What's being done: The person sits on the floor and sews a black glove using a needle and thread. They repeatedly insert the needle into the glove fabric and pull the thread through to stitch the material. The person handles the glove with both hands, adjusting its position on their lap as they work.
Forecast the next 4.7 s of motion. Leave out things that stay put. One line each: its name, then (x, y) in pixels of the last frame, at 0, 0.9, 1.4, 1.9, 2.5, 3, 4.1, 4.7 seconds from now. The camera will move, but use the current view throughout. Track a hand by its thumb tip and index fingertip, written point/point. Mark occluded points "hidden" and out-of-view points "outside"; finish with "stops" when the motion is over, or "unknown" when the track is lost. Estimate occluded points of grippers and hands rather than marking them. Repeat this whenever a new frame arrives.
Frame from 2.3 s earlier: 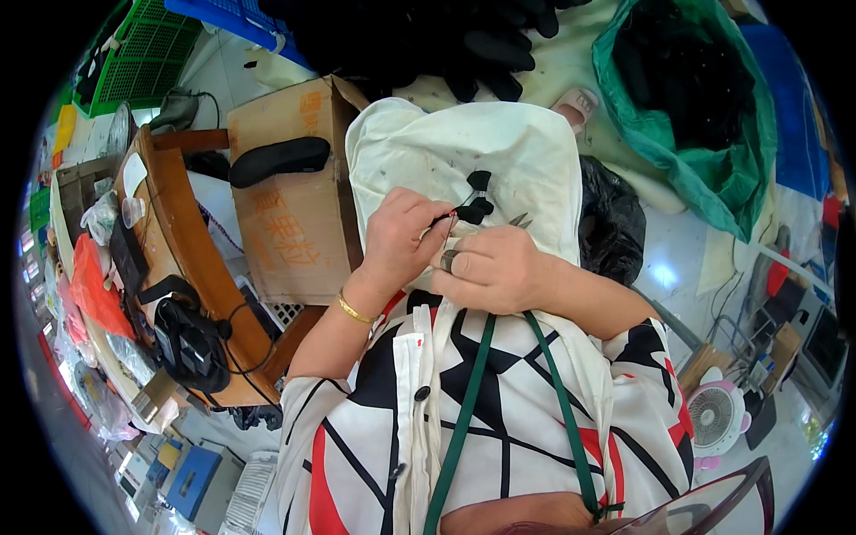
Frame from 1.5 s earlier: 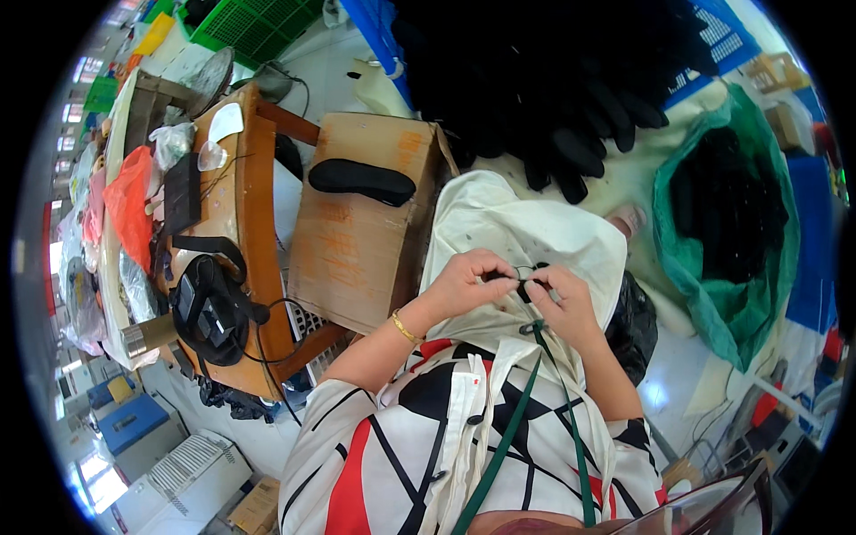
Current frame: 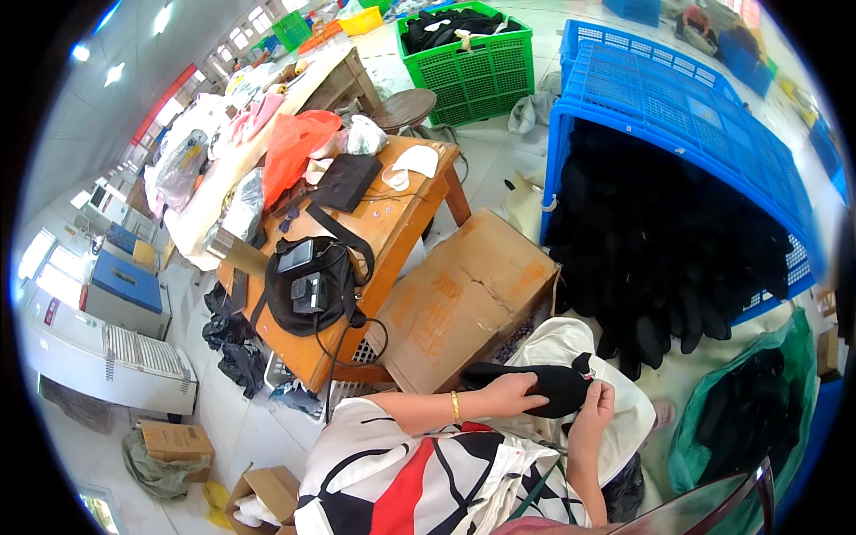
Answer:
sewing needle with black thread: (588, 377) (599, 402) (604, 414) (557, 387) (553, 386) (553, 388) (556, 381) hidden
left hand: (544, 401)/(529, 393) (548, 375)/(549, 378) (543, 378)/(547, 376) (545, 378)/(547, 375) (544, 381)/(545, 379) (542, 382)/(537, 380) (547, 388)/(549, 393) (561, 420)/(554, 415)
right hand: (597, 383)/(589, 387) (577, 406)/(566, 410) (606, 424)/(607, 417) (561, 400)/(561, 394) (559, 399)/(558, 395) (559, 401)/(557, 396) (559, 393)/(564, 391) (587, 404)/(590, 403)

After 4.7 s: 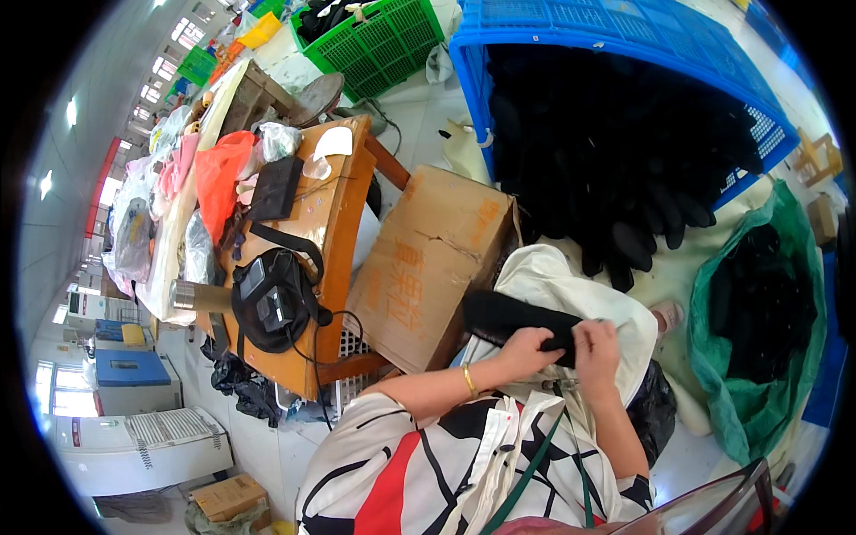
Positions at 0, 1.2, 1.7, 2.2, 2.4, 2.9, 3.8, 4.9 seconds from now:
black fabric shoe: (524, 322) (574, 340) stops
sewing needle with black thread: hidden (669, 371) (580, 373) (572, 375) (569, 375) (569, 377) (570, 379) hidden
left hand: (561, 353)/(553, 350) (571, 382)/(564, 364) (560, 363)/(561, 364) (561, 364)/(563, 366) (562, 366)/(563, 365) (566, 377)/(563, 373) (570, 379)/(566, 375) (554, 364)/(557, 358)
right hand: (581, 330)/(583, 328) (675, 374)/(671, 376) (583, 386)/(578, 381) unknown

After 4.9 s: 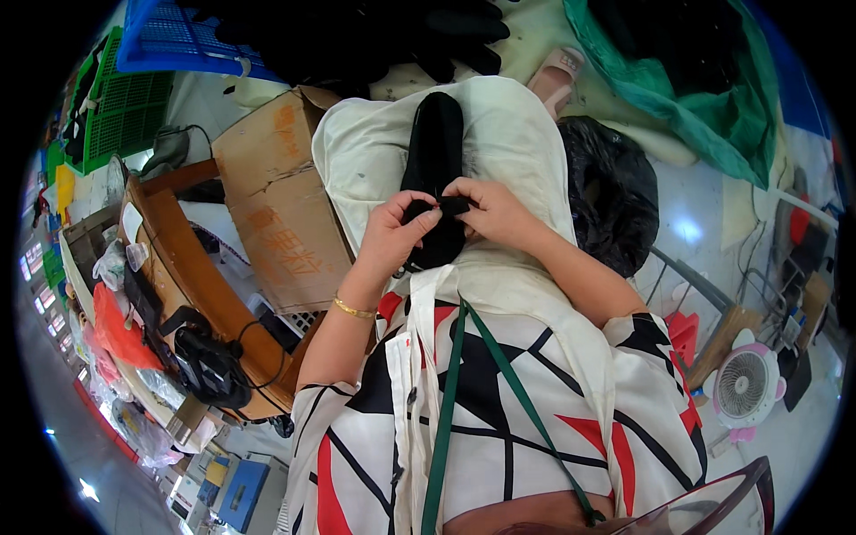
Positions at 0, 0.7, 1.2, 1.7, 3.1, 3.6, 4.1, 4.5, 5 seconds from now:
black fabric shoe: (435, 167) (435, 167) (432, 178) (433, 175) (429, 172) (418, 177) (431, 175) stops
small black bow with metal buckle: (439, 206) (430, 217) (428, 244) (440, 241) hidden hidden (439, 232) stops
sewing needle with black thread: hidden (438, 211) (444, 211) (450, 211) hidden hidden hidden (444, 227) (443, 230)
left hand: (437, 214)/(437, 203) (438, 225)/(437, 215) (432, 247)/(431, 237) (436, 248)/(441, 233) (443, 254)/(448, 234) (441, 251)/(444, 235) (442, 234)/(438, 228) (435, 239)/(428, 232) (435, 236)/(429, 232)
right hand: (456, 206)/(451, 200) (444, 211)/(446, 209) (504, 221)/(505, 231) (465, 218)/(466, 220) (445, 207)/(439, 198) (420, 191)/(427, 187) (490, 127)/(478, 120) (462, 231)/(457, 228) (466, 237)/(457, 231)

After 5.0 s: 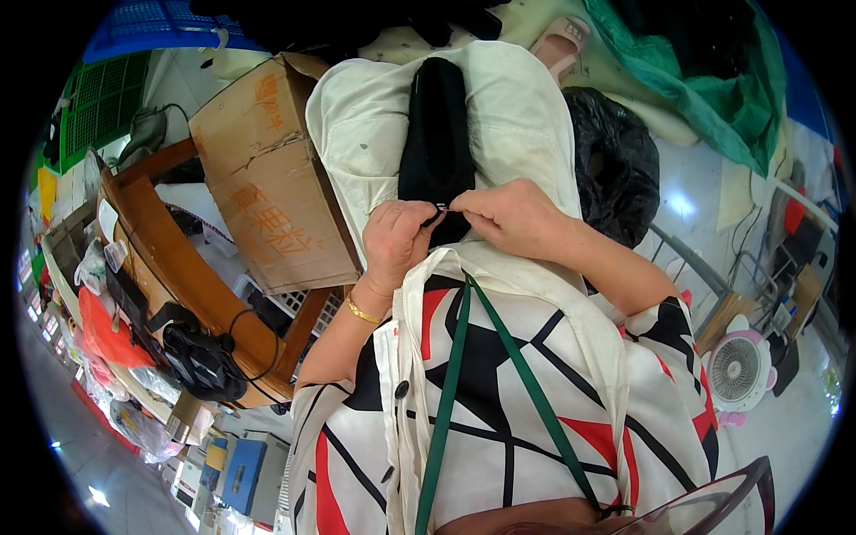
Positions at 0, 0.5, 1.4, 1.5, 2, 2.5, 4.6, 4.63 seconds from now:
black fabric shoe: (437, 144) (436, 143) (428, 136) (423, 134) (429, 132) (440, 138) (425, 177) (429, 190)
left hand: (437, 214)/(431, 212) (435, 215)/(428, 212) (421, 217)/(414, 207) (417, 215)/(413, 206) (427, 218)/(430, 201) (449, 227)/(450, 210) (435, 209)/(432, 201) (435, 206)/(431, 198)
right hand: (472, 216)/(462, 210) (464, 222)/(465, 211) (431, 200)/(439, 195) (423, 198)/(431, 193) (426, 192)/(430, 188) (435, 195)/(441, 190) (419, 94)/(420, 114) (409, 105)/(410, 125)

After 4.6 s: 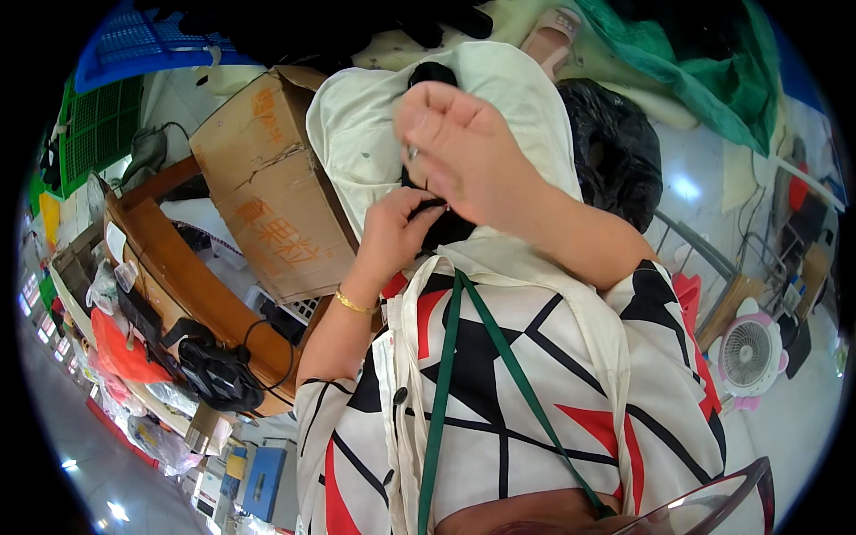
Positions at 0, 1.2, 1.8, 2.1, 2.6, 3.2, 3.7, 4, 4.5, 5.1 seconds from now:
black fabric shoe: (431, 194) (348, 136) (392, 183) (390, 182) (396, 187) (393, 187) (378, 184) (381, 168) (388, 190) (386, 192)
small black bow with metal buckle: (439, 206) (326, 185) (346, 151) hidden hidden hidden (323, 161) (332, 163) (346, 165) (345, 164)
sewing needle with black thread: hidden hidden (442, 126) hidden hidden hidden hidden hidden (351, 157) (353, 157)
left hand: (437, 210)/(434, 202) (271, 172)/(269, 164) (308, 114)/(302, 120) (337, 146)/(331, 171) (329, 134)/(336, 156) (332, 129)/(332, 152) (341, 141)/(316, 155) (352, 141)/(327, 149) (337, 151)/(338, 161) (334, 154)/(338, 164)
right hand: (402, 118)/(405, 136) (463, 114)/(459, 128) (465, 132)/(454, 112) (456, 132)/(453, 126) (353, 105)/(343, 112) (373, 143)/(380, 152) (420, 208)/(417, 206) (404, 262)/(393, 252) (372, 164)/(372, 161) (369, 162)/(372, 156)

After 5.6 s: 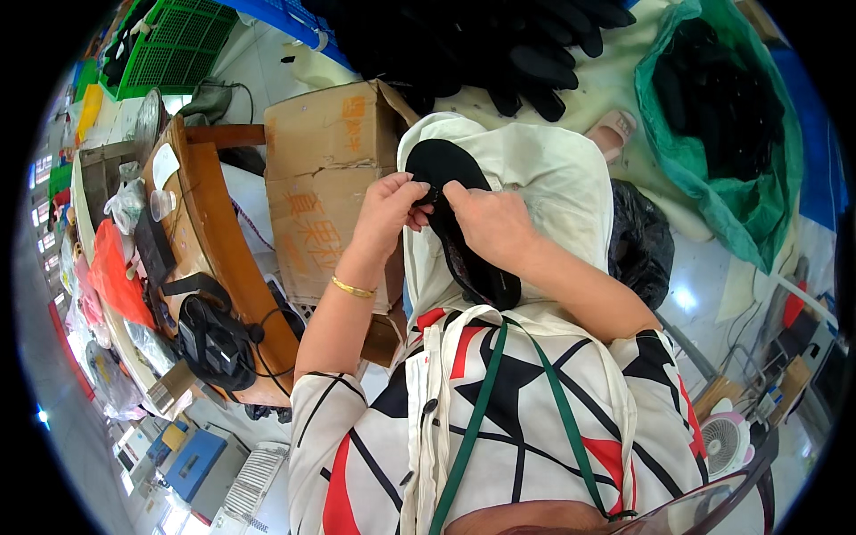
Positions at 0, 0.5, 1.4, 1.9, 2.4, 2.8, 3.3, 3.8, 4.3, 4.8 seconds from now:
black fabric shoe: (459, 231) (460, 228) (468, 232) (472, 231) (477, 221) (472, 224) (474, 229) (480, 239) (475, 221) (470, 233)
sewing needle with black thread: (440, 191) (444, 192) hidden hidden hidden (582, 96) (508, 166) hidden hidden hidden
left hand: (424, 184)/(424, 191) (424, 184)/(423, 190) (430, 180)/(429, 194) (423, 170)/(434, 186) (440, 169)/(432, 185) (436, 170)/(427, 186) (448, 199)/(443, 180) (455, 207)/(444, 173) (462, 170)/(472, 138) (485, 176)/(500, 153)
right hand: (458, 205)/(461, 199) (468, 203)/(464, 195) (448, 182)/(452, 178) (440, 164)/(447, 164) (486, 147)/(488, 160) (564, 116)/(563, 127) (514, 167)/(527, 163) (466, 131)/(453, 149) (497, 123)/(493, 146) (544, 136)/(531, 155)

